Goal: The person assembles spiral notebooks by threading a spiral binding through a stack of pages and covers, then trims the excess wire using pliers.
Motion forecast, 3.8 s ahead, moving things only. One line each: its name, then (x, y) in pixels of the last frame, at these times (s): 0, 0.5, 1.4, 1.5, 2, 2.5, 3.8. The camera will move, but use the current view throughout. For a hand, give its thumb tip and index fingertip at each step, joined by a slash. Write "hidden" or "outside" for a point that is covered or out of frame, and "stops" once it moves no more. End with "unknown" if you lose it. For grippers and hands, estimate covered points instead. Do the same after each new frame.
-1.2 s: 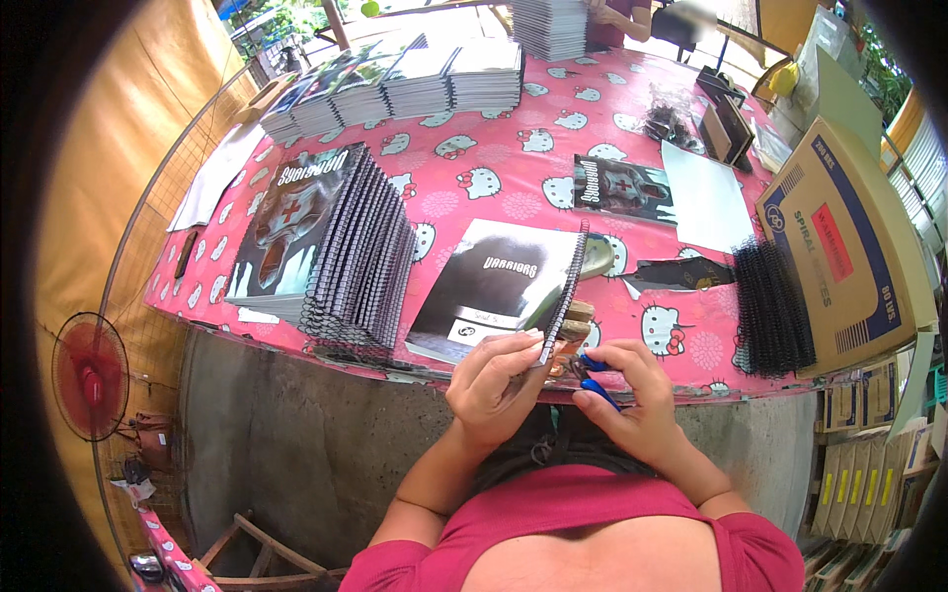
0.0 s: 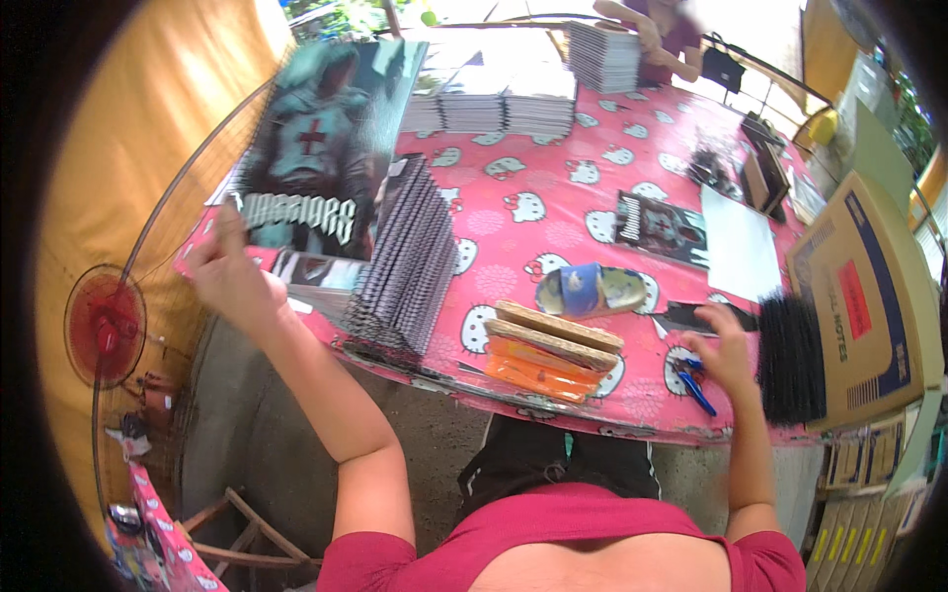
Warriors spiral notebook: (329, 148) (343, 228) (339, 217) stops
Warriors spiral notebook: (662, 229) (661, 231) (664, 216) (657, 228) (614, 302) (558, 335) (578, 329)
left hand: (227, 214)/(227, 234) (258, 255)/(245, 259) (281, 257)/(236, 253) (414, 270)/(323, 227) (542, 303)/(533, 277) (521, 348)/(488, 295) (626, 350)/(630, 333)
right hand: (683, 338)/(697, 314) (672, 219)/(673, 198) (695, 231)/(712, 204) (698, 248)/(722, 225) (650, 352)/(669, 321) (593, 391)/(620, 351) (661, 358)/(664, 338)

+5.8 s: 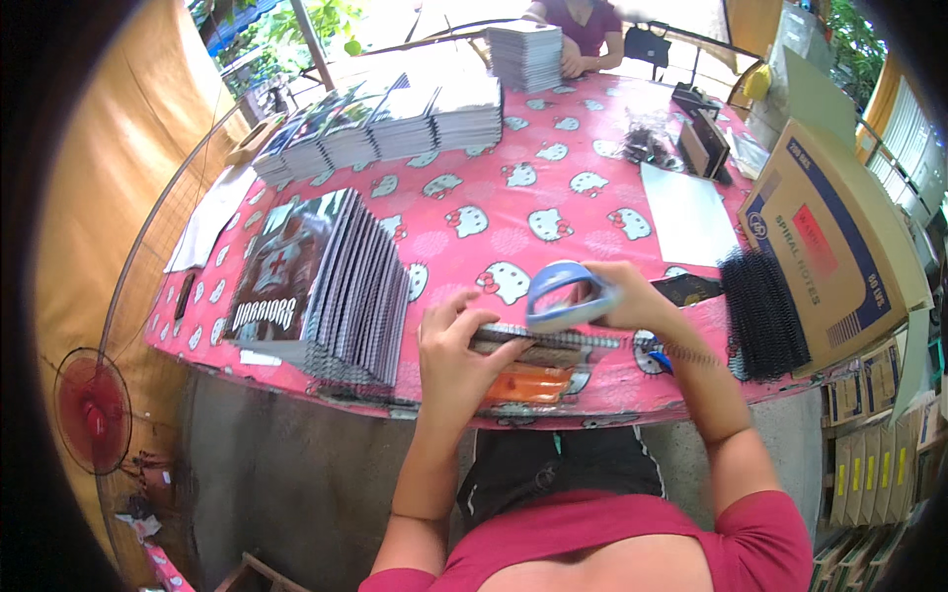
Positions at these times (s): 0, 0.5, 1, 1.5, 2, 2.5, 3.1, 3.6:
Warriors spiral notebook: (533, 345) (522, 333) (522, 340) (440, 307) (482, 333) (476, 330) (450, 189) (300, 268)
blue-handled pliers: (656, 355) (657, 356) (658, 356) (659, 356) (567, 398) (587, 389) hidden hidden
blue slide sandal: (570, 297) (504, 279) (541, 247) (606, 254) stops
black spiral binding coil: (545, 334) (523, 320) (523, 324) (494, 285) (547, 328) (538, 321) (350, 296) (246, 281)
left hand: (517, 343)/(496, 321) (470, 334)/(442, 299) (447, 329)/(438, 310) (466, 387)/(450, 382) (540, 378)/(530, 373) (532, 370)/(522, 369) (259, 382)/(221, 365) (206, 316)/(234, 309)
right hand: (584, 308)/(572, 282) (544, 302)/(531, 280) (579, 264)/(580, 236) (660, 371)/(669, 335) (574, 418)/(581, 376) (605, 395)/(598, 371) (500, 159)/(489, 105) (340, 195)/(348, 166)

